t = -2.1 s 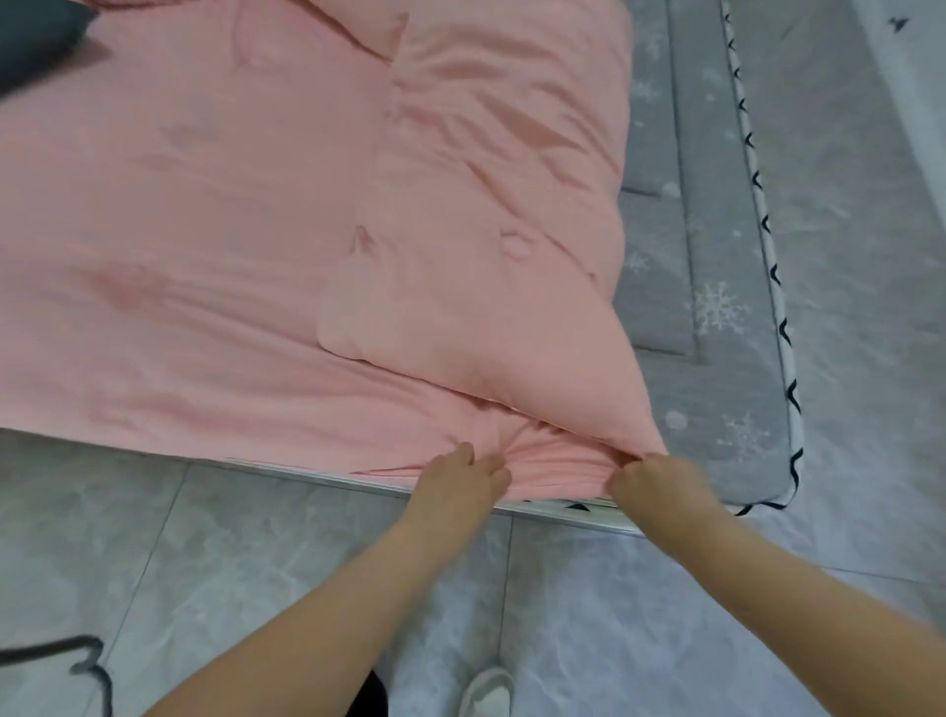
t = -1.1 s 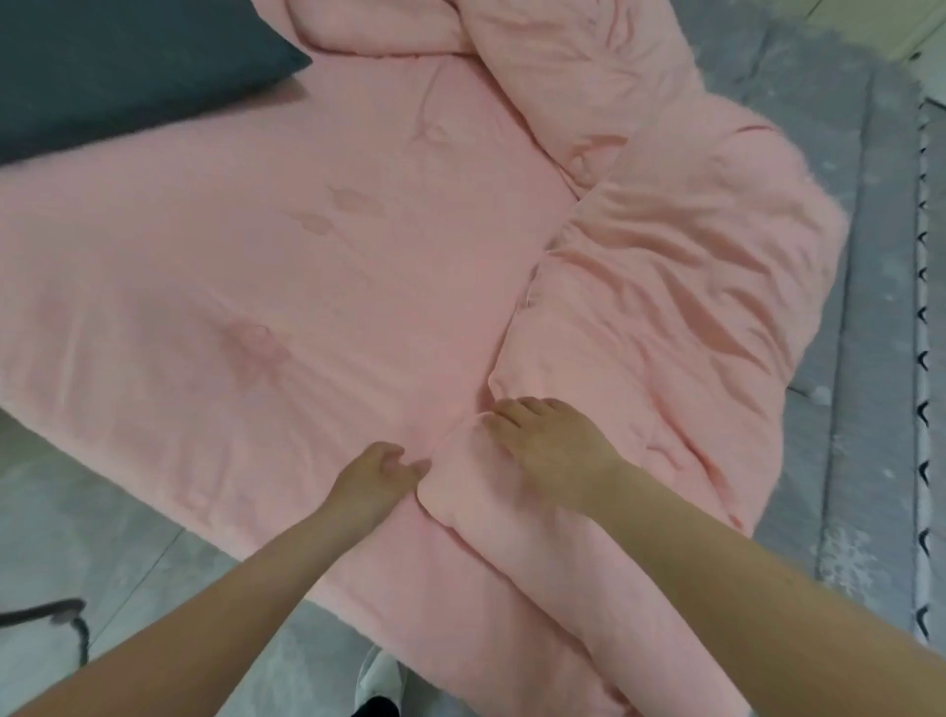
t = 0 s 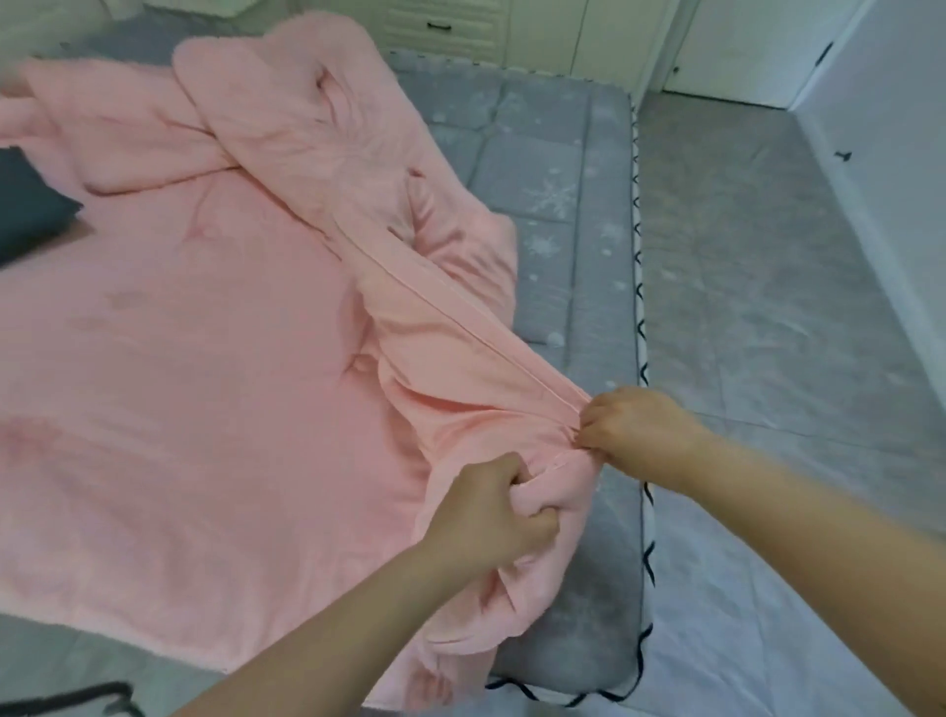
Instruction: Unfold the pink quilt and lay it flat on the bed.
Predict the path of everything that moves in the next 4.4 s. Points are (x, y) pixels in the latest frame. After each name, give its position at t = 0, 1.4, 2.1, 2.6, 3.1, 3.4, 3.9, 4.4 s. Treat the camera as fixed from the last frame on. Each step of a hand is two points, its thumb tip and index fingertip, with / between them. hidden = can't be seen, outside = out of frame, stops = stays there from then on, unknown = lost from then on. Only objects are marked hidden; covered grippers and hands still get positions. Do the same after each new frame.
pink quilt: (244, 310) (357, 398) outside stops
left hand: (550, 510)/(520, 507) (454, 650)/(438, 590) (474, 669)/(476, 644) outside unknown
right hand: (615, 459)/(619, 472) (522, 631)/(526, 571) (575, 612)/(569, 578) outside unknown

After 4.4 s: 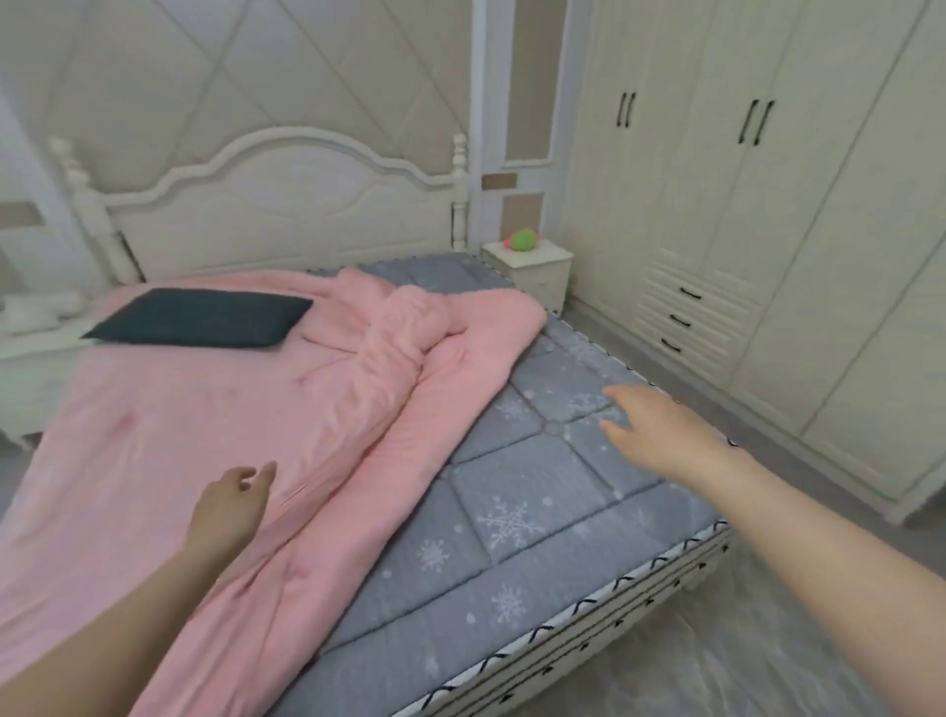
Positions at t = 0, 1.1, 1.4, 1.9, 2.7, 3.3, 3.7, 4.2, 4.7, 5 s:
pink quilt: (266, 414) (266, 414) (241, 443) (280, 413) (533, 446) (558, 474) (331, 500) (331, 500) (353, 495) (364, 494)
left hand: (270, 465)/(259, 478) (251, 551)/(213, 531) (269, 559)/(250, 555) (295, 544)/(289, 556) (492, 631)/(484, 637) (549, 645)/(528, 647) (587, 500)/(566, 498) (583, 420)/(550, 416) (564, 448)/(538, 440) (565, 442)/(560, 442)
right hand: (600, 415)/(601, 383) (327, 455)/(303, 443) (343, 477)/(319, 468) (363, 455)/(366, 457) (545, 510)/(546, 509) (626, 582)/(604, 579) (625, 461)/(604, 458) (602, 396)/(574, 387) (541, 380)/(524, 382) (560, 378)/(551, 384)

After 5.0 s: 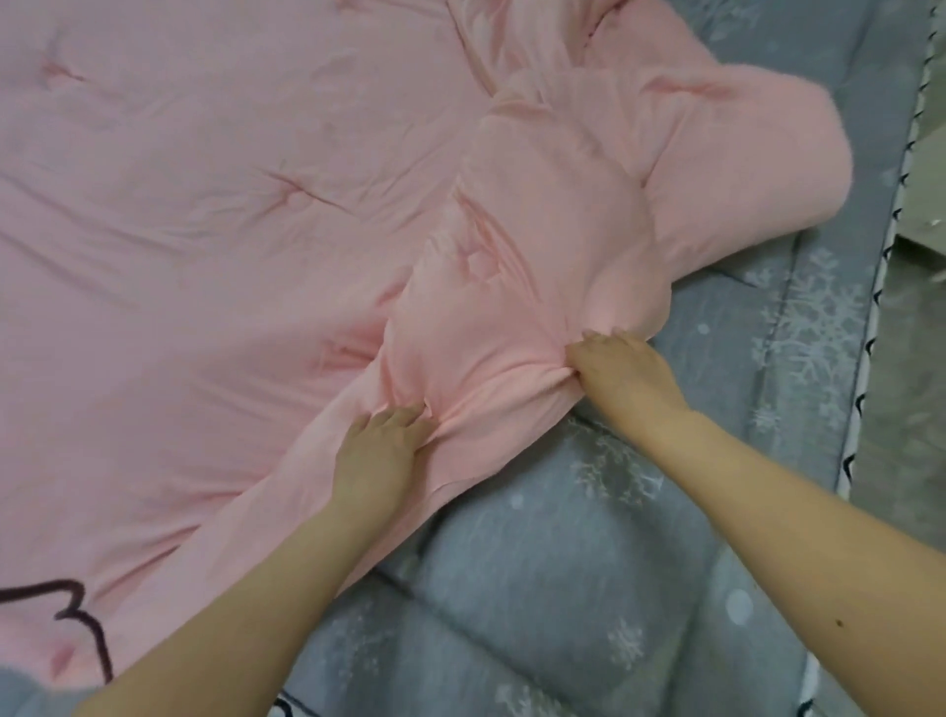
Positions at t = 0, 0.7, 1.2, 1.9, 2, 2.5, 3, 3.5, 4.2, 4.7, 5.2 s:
pink quilt: (288, 222) (313, 231) (377, 332) (428, 402) stops
left hand: (421, 454)/(428, 442) (533, 701)/(519, 653) outside outside outside outside outside outside outside outside outside/(747, 13)
right hand: (590, 359)/(567, 347) (755, 650)/(729, 621) outside outside outside outside outside unknown

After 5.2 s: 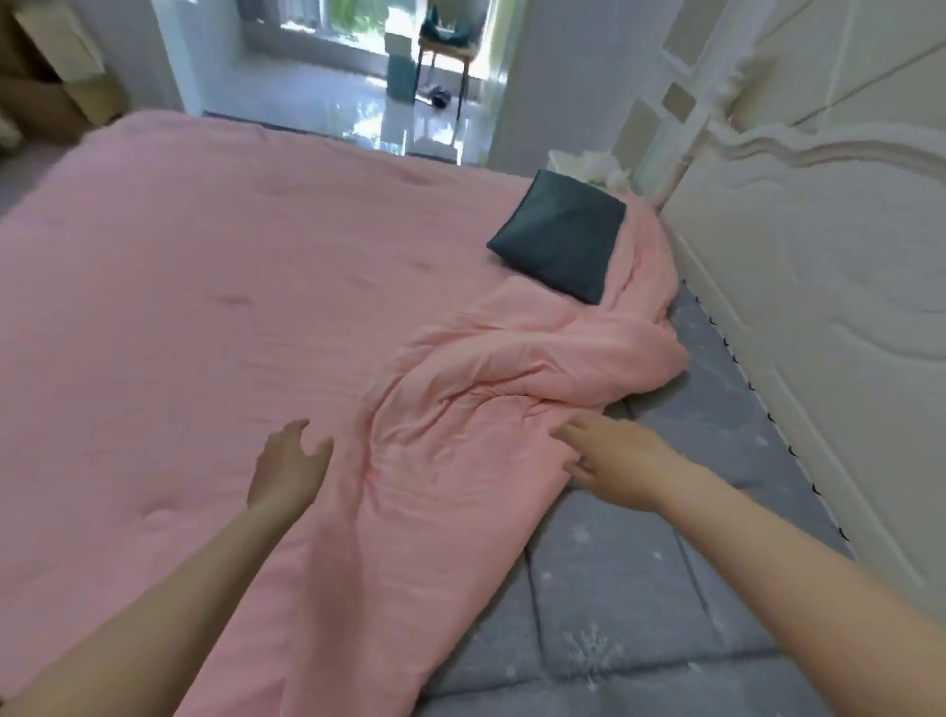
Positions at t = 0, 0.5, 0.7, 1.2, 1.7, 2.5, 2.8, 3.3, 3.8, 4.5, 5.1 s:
pink quilt: (310, 340) (310, 340) (249, 393) (253, 443) (325, 441) (472, 551) (586, 591) (572, 606) (533, 572) (524, 514) (558, 523)
left hand: (328, 440)/(304, 422) (322, 517)/(286, 508) (336, 526)/(294, 528) (341, 540)/(331, 546) (410, 572)/(405, 564) outside/(543, 695) outside outside outside/(630, 699) (674, 590)/(642, 584) (692, 596)/(674, 579)
right hand: (560, 460)/(547, 426) (404, 450)/(384, 433) (357, 438)/(324, 427) (370, 459)/(359, 457) (486, 457)/(475, 451) (656, 600)/(642, 590) outside outside (725, 662)/(711, 642) (643, 520)/(605, 521) (699, 506)/(698, 513)

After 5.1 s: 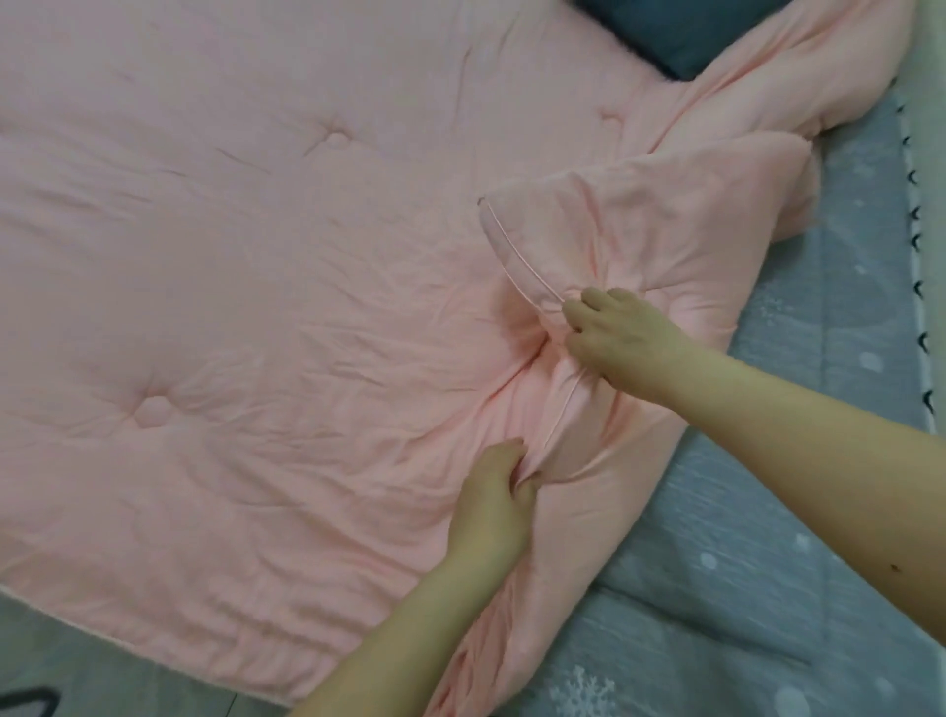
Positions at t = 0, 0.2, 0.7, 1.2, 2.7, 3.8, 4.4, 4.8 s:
pink quilt: (310, 237) (324, 218) (614, 404) (940, 684) outside outside (816, 568) (654, 491)
left hand: (528, 476)/(522, 445) (595, 534)/(599, 514) outside outside outside outside outside outside
right hand: (627, 355)/(617, 364) (700, 394)/(681, 390) outside outside outside outside outside outside

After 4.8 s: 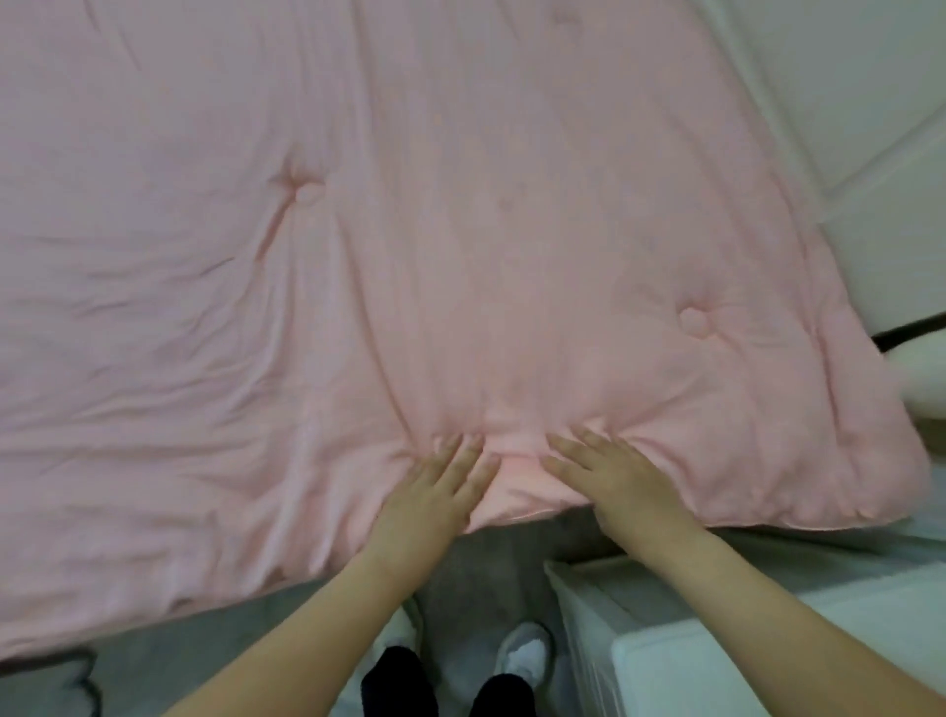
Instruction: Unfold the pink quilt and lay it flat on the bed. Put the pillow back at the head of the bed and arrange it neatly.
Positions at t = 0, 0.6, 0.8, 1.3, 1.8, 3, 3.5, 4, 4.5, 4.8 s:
pink quilt: (355, 222) (182, 94) stops
left hand: (460, 503)/(487, 454) (465, 400)/(436, 306) (309, 48)/outside unknown
right hand: (607, 494)/(560, 482) (511, 379)/(513, 316) (544, 86)/outside unknown

